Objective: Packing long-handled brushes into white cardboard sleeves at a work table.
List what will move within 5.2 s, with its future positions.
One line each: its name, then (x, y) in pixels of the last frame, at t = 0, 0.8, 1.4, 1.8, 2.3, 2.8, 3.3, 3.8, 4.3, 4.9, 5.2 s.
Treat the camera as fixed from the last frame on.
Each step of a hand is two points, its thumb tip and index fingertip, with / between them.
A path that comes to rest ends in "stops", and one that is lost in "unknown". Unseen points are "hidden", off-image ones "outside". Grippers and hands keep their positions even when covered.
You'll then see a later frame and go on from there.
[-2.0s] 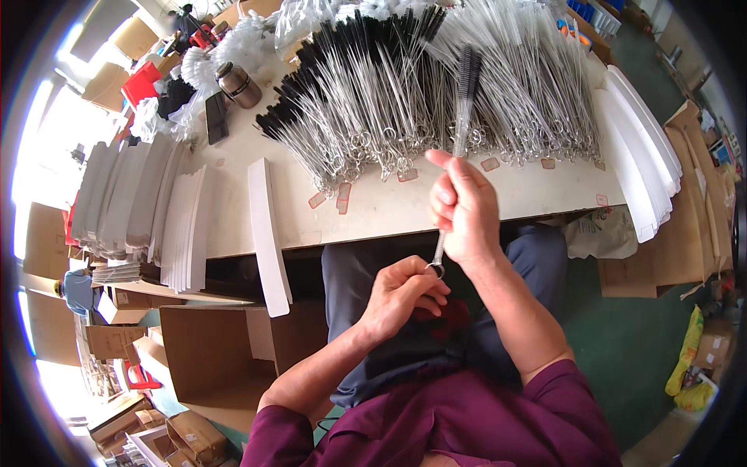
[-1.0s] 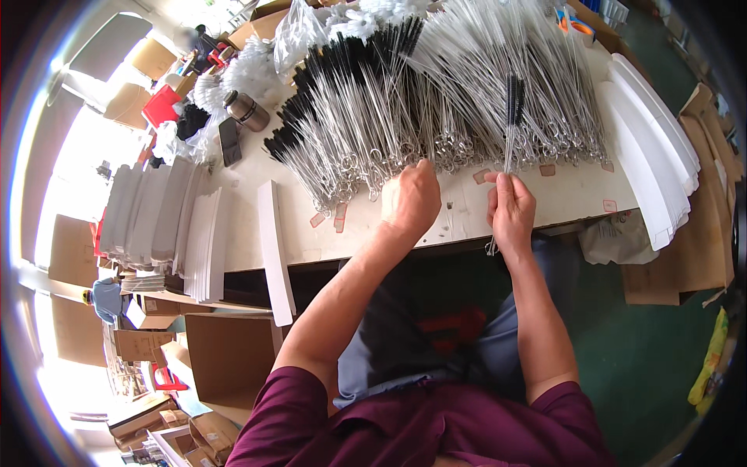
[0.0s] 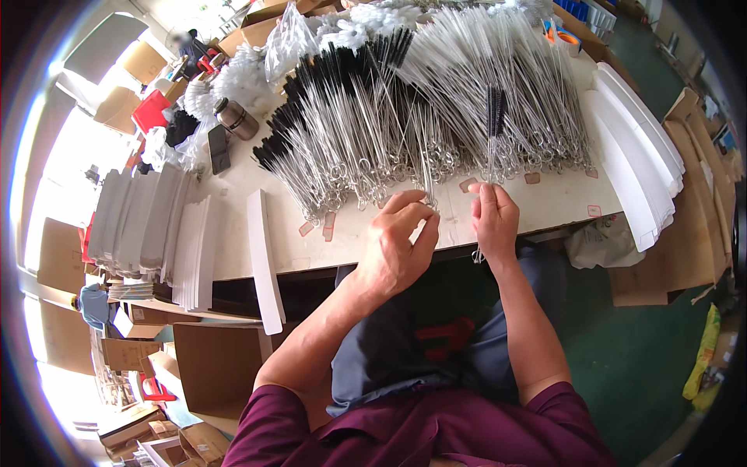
set of black-bristled wire brushes: (490, 174) (486, 174) (486, 173) (486, 172) (517, 177) (551, 183) (549, 181) (511, 125) (516, 110) (429, 216) (429, 239)
set of black-bristled wire brushes: (424, 158) (416, 172) (411, 217) (362, 118) hidden hidden hidden hidden hidden hidden hidden
set of white-bristled wire brushes: hidden hidden hidden hidden hidden hidden hidden (492, 79) (380, 49) (414, 231) (417, 240)
left hand: (431, 219)/(430, 216) (423, 213)/(419, 221) (382, 296)/(392, 308) (331, 167)/(342, 174) (428, 162)/(421, 159) (515, 151)/(511, 142) (525, 159)/(522, 156) (463, 43)/(467, 54) (213, 8)/outside (350, 139)/(354, 151) (355, 163)/(354, 171)
right hand: (486, 184)/(469, 192) (483, 185)/(469, 194) (481, 188)/(468, 195) (480, 189)/(467, 196) (507, 192)/(487, 195) (538, 193)/(520, 192) (536, 193)/(517, 192) (510, 126)/(490, 132) (514, 105)/(496, 108) (440, 224)/(422, 248) (438, 252)/(423, 270)

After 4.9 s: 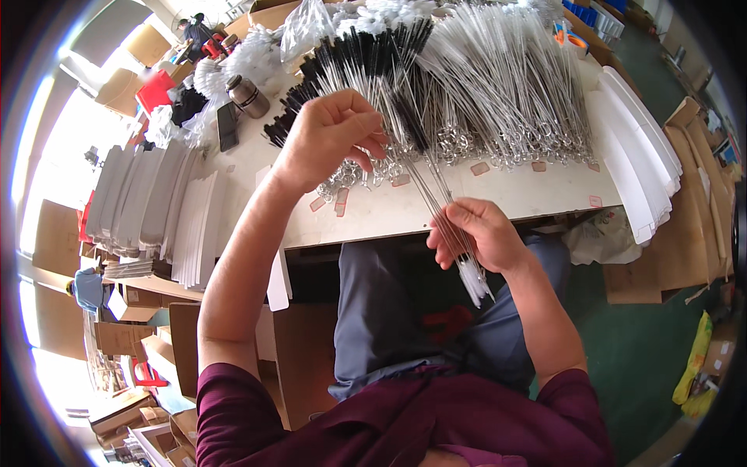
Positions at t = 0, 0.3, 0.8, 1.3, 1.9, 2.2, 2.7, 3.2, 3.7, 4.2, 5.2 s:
set of black-bristled wire brushes: (442, 193) (440, 217) (440, 234) (450, 237) (432, 246) (426, 252) (397, 300) (407, 295) hidden hidden (423, 274)
set of white-bristled wire brushes: (430, 204) (429, 216) (433, 232) (446, 238) (429, 247) (424, 254) (395, 303) (405, 298) hidden hidden (424, 277)
long white cardboard sleeve: (278, 274) (278, 274) (278, 274) (278, 274) (268, 237) (258, 234) (268, 229) (263, 224) (301, 237) (331, 275) (350, 299)
left hand: (375, 112)/(376, 124) (373, 139)/(371, 147) (381, 181)/(381, 177) (362, 202)/(352, 192) (295, 225)/(266, 228) (263, 224)/(267, 233) (270, 197)/(284, 190) (259, 194)/(279, 184) (309, 218)/(335, 213) (384, 295)/(383, 248) (391, 295)/(381, 272)
right hand: (453, 201)/(435, 224) (449, 230)/(432, 247) (447, 246)/(436, 247) (454, 247)/(445, 254) (439, 253)/(433, 266) (434, 259)/(429, 272) (413, 308)/(413, 322) (420, 302)/(424, 318) (391, 256)/(392, 270) (406, 278)/(421, 280) (430, 255)/(428, 257)

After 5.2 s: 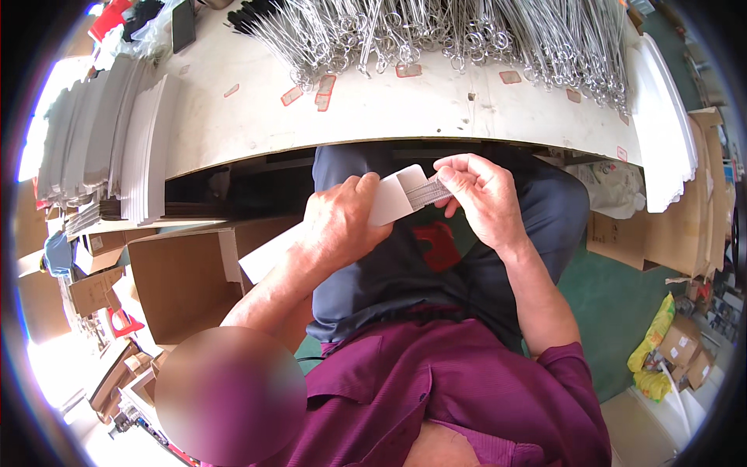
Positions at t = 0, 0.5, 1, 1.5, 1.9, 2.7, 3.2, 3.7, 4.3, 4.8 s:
long white cardboard sleeve: (336, 224) (342, 228) (341, 236) (345, 238) (346, 240) (344, 241) (342, 242) (342, 239) (302, 220) (150, 148)
left hand: (383, 214)/(372, 185) (392, 218)/(377, 191) (396, 219)/(376, 189) (412, 227)/(396, 174) (413, 229)/(410, 180) (411, 225)/(397, 184) (410, 230)/(399, 189) (407, 223)/(394, 183) (323, 220)/(314, 207) (166, 126)/(161, 126)
right hand: (442, 169)/(435, 171) (417, 184)/(422, 160) (408, 196)/(409, 167) (432, 202)/(414, 188) (428, 199)/(422, 186) (411, 194)/(415, 196) (419, 190)/(421, 203) (403, 212)/(406, 184) (436, 158)/(431, 143) (452, 120)/(452, 115)

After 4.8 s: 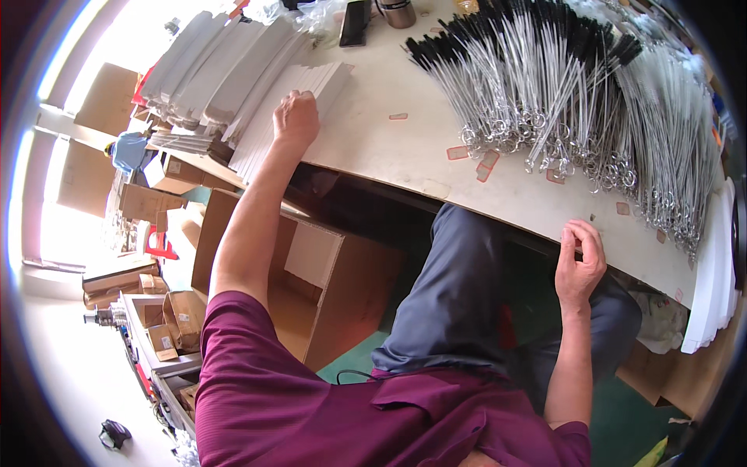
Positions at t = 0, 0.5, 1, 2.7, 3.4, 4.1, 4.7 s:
long white cardboard sleeve: (294, 123) (330, 128) stops
long white cardboard sleeve: hidden hidden (713, 271) (547, 243) (511, 221) (506, 225) (512, 232)
left hand: (313, 111)/(307, 107) (417, 150)/(415, 136) (417, 147)/(416, 134) (537, 283)/(576, 237) (530, 247)/(557, 209) (524, 252)/(555, 216) (533, 259)/(559, 225)
right hand: (569, 229)/(570, 225) (668, 273)/(678, 267) (687, 321)/(703, 314) (582, 301)/(600, 267) (573, 266)/(594, 247) (586, 259)/(573, 258) (558, 272)/(583, 234)

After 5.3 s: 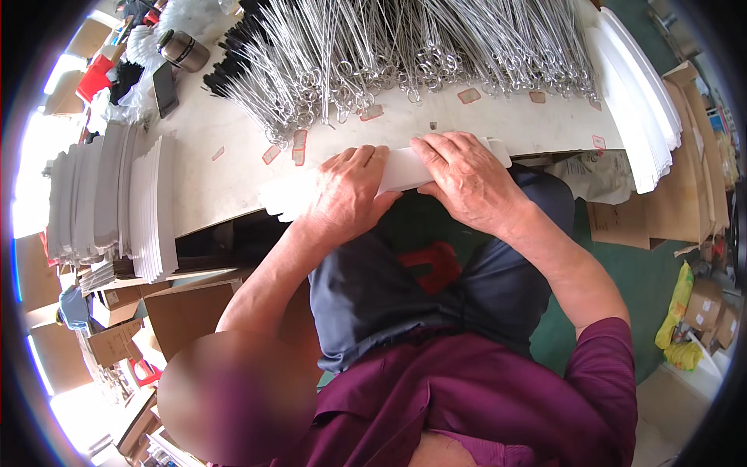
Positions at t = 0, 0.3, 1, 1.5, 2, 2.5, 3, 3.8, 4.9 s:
long white cardboard sleeve: (385, 173) (384, 153) (390, 159) (385, 162) (341, 250) (348, 256) (350, 274) (349, 284) (335, 273)
left hand: (391, 197)/(383, 147) (372, 179)/(355, 131) (383, 187)/(368, 143) (327, 196)/(303, 152) (393, 236)/(381, 194) (388, 248)/(371, 201) (400, 252)/(389, 201) (404, 252)/(389, 209) (393, 254)/(383, 228)
right hand: (427, 184)/(420, 143) (434, 161)/(419, 122) (428, 176)/(418, 137) (461, 167)/(462, 119) (409, 212)/(391, 189) (406, 223)/(408, 203) (403, 234)/(404, 234) (403, 235)/(403, 213) (405, 216)/(408, 226)

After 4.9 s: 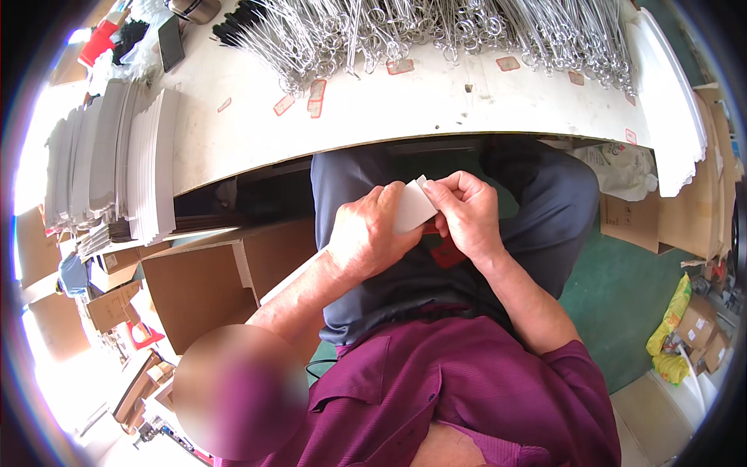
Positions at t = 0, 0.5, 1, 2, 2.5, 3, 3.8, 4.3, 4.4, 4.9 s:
set of black-bristled wire brushes: hidden hidden hidden hidden hidden (360, 11) (376, 27) (375, 38) (439, 20) (589, 71)
long white cardboard sleeve: (348, 239) (348, 241) (348, 239) (231, 146) (203, 153) (218, 123) (210, 122) stops
left hand: (410, 222)/(401, 193) (413, 222)/(402, 191) (411, 215)/(396, 183) (245, 161)/(229, 128) (218, 157)/(198, 150) (224, 88)/(199, 100) (358, 145)/(358, 147) (414, 194)/(415, 193) (430, 186)/(430, 187) (442, 69)/(427, 61)
right hand: (428, 182)/(429, 194) (425, 186)/(431, 198) (409, 212)/(417, 176) (445, 127)/(446, 116) (430, 110)/(431, 99) (360, 91)/(368, 82) (380, 77)/(367, 101) (383, 69)/(355, 83) (438, 56)/(404, 63) (579, 82)/(560, 78)

